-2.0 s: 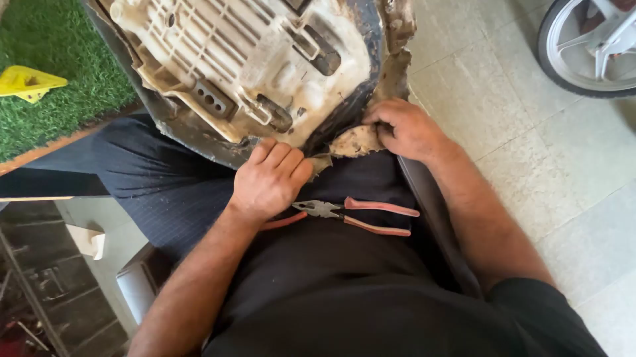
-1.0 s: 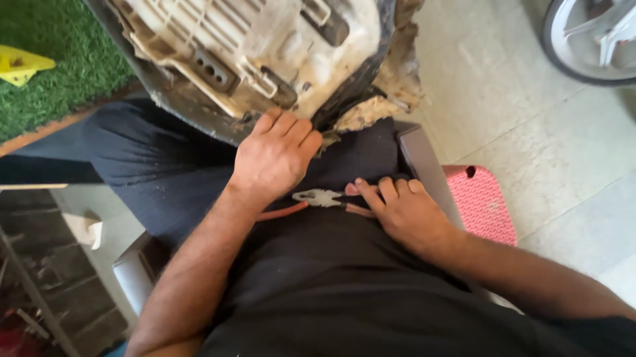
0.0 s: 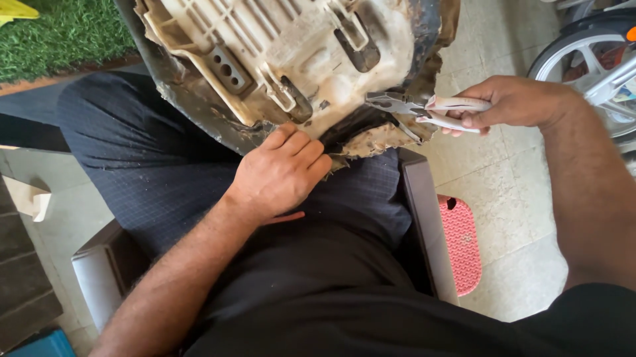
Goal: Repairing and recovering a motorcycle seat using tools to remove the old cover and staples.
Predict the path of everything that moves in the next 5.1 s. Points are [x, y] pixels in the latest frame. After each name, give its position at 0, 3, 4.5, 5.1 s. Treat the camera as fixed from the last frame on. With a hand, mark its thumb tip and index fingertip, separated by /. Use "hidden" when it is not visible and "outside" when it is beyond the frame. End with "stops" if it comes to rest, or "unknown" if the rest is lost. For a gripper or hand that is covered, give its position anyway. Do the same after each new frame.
motorcycle seat with beige plastic base: [290, 55] [296, 66] [290, 42] [311, 41]
worn black seat cover with beige lining: [376, 139] [382, 149] [378, 123] [389, 119]
combination pliers with faded pink handles: [425, 110] [483, 47] [375, 232] [375, 232]
left hand: [319, 169]/[318, 165] outside [290, 128]/[316, 110] [291, 136]/[295, 121]
right hand: [464, 127]/[444, 118] [453, 35]/[465, 33] [355, 190]/[360, 149] [314, 156]/[331, 140]

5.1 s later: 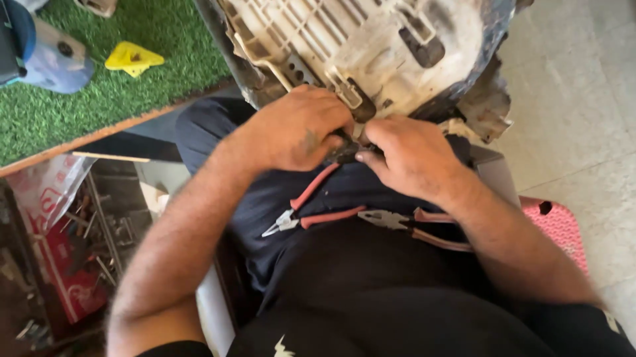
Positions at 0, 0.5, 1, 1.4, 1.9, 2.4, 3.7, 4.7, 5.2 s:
motorcycle seat with beige plastic base: [358, 52] [363, 50] [357, 47] [359, 46] [366, 50] [360, 52] [366, 61] [357, 55] [352, 49]
worn black seat cover with beige lining: [437, 125] [449, 124] [442, 123] [444, 122] [436, 116] [435, 132] [434, 138] [410, 144] [380, 156]
combination pliers with faded pink handles: [415, 224] [415, 224] [415, 224] [415, 224] [415, 224] [415, 224] [415, 224] [413, 213] [406, 148]
left hand: [337, 138]/[341, 124] [321, 120]/[351, 103] [324, 131]/[329, 112] [326, 129]/[326, 116] [326, 140]/[332, 133] [317, 140]/[323, 122] [321, 157]/[324, 139] [324, 162]/[331, 158] [330, 166]/[332, 161]
right hand: [359, 158]/[376, 143] [341, 151]/[358, 142] [340, 141]/[358, 139] [328, 142]/[347, 134] [331, 160]/[350, 150] [327, 156]/[343, 142] [351, 200]/[338, 169] [462, 233]/[440, 198] [466, 177]/[427, 137]

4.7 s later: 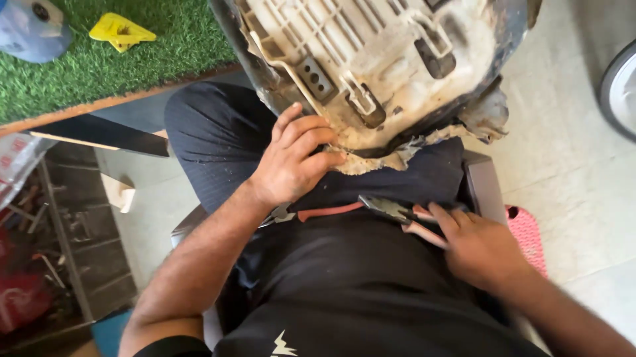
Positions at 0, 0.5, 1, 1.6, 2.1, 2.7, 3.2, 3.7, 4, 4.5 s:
motorcycle seat with beige plastic base: [373, 60] [370, 53] [367, 55] [372, 55] [361, 56] [358, 56] [370, 46] [409, 33] [401, 30] [397, 34]
worn black seat cover with beige lining: [412, 151] [380, 160] [381, 159] [381, 159] [383, 162] [410, 148] [468, 115] stops
combination pliers with faded pink handles: [409, 218] [413, 153] [404, 158] [406, 160] [420, 169] [398, 172] [396, 43] [376, 69] [362, 73] [358, 69]
left hand: [329, 161]/[339, 157] [336, 165]/[340, 160] [338, 171]/[341, 159] [340, 170]/[342, 158] [338, 172]/[338, 149] [341, 137]/[335, 131] [340, 137]/[334, 129] outside [159, 22]/[137, 1] outside
right hand: [453, 240]/[434, 205] [465, 185]/[433, 144] [462, 185]/[429, 144] [452, 188]/[443, 152] [440, 194]/[424, 186] [419, 206]/[411, 193] [403, 98]/[397, 77] [386, 111]/[387, 90] [375, 116]/[374, 89] [371, 115]/[369, 84]

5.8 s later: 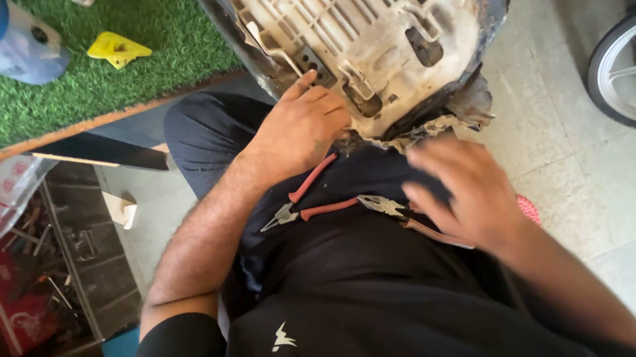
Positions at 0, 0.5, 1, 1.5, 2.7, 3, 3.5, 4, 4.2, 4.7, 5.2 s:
motorcycle seat with beige plastic base: [363, 55] [367, 54] [362, 50] [381, 48] [421, 1] [363, 12] [379, 17] [377, 21] [374, 20] [379, 25] [371, 15]
worn black seat cover with beige lining: [417, 133] [365, 142] [402, 132] [357, 140] [426, 74] [414, 112] [405, 115] [415, 121] [414, 116] [412, 124] [412, 104]
left hand: [342, 136]/[341, 124] [340, 153]/[347, 121] [336, 136]/[341, 127] [279, 55]/[264, 13] outside [361, 51]/[337, 61] [361, 73]/[377, 38] [429, 74]/[422, 73] [422, 62]/[420, 59] [420, 68]/[414, 67] [408, 98]/[414, 86]
right hand: [405, 201]/[406, 161] [353, 158]/[373, 141] [350, 159]/[367, 152] [357, 146]/[374, 146] [456, 69]/[467, 65] [452, 111]/[461, 104] [434, 136]/[442, 122] [419, 129]/[438, 120] [419, 126]/[437, 120] [420, 143]/[432, 139] [413, 119]/[433, 108]

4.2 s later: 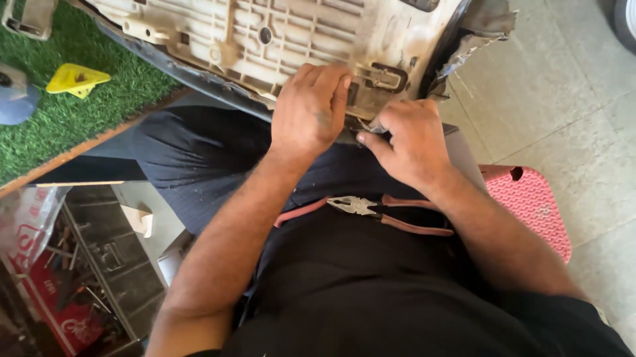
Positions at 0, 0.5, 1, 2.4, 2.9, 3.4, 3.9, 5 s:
motorcycle seat with beige plastic base: [288, 42] [294, 46] [283, 38] [294, 40] [288, 27] [290, 30] [298, 31] [305, 34]
worn black seat cover with beige lining: [353, 132] [352, 140] [349, 121] [338, 119] [339, 133] [334, 125] [343, 128] [323, 117]
left hand: [346, 78]/[344, 75] [346, 84]/[342, 84] [340, 117]/[341, 105] [339, 109]/[333, 105] [341, 122]/[337, 118] [334, 122]/[336, 107] [344, 120]/[337, 112] [318, 115]/[317, 88]
right hand: [361, 141]/[378, 133] [363, 160]/[373, 155] [353, 136]/[373, 120] [345, 118]/[360, 118] [343, 134]/[355, 128] [344, 132]/[366, 126] [345, 135]/[369, 135] [326, 137]/[347, 117]

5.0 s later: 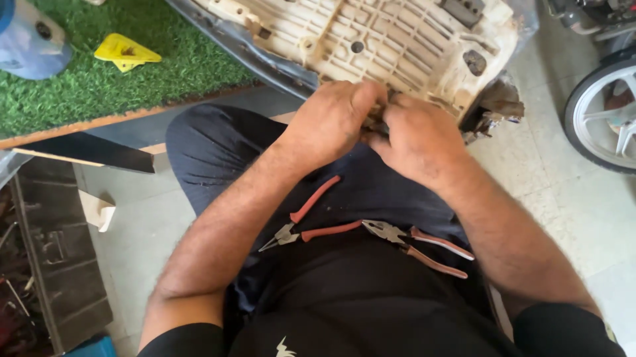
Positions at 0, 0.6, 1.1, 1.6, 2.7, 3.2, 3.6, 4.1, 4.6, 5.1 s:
motorcycle seat with beige plastic base: [373, 48] [364, 46] [356, 45] [356, 43] [351, 34] [347, 22] [319, 19] [316, 13] outside hidden
worn black seat cover with beige lining: [370, 124] [349, 106] [344, 106] [329, 114] [292, 117] [304, 106] [317, 114] [317, 117] [313, 89] [319, 70]
left hand: [367, 121]/[378, 95] [340, 108]/[341, 90] [341, 88]/[332, 87] [308, 85]/[306, 69] [274, 130]/[271, 113] [276, 126]/[268, 116] [299, 151]/[294, 99] [375, 176]/[377, 157] [310, 205]/[317, 193] [274, 171]/[288, 162]
right hand: [369, 142]/[390, 128] [365, 112]/[378, 115] [356, 106]/[376, 113] [343, 136]/[360, 134] [307, 159]/[323, 133] [383, 124]/[392, 105] [409, 121]/[420, 100] [400, 137]/[414, 87] outside unknown

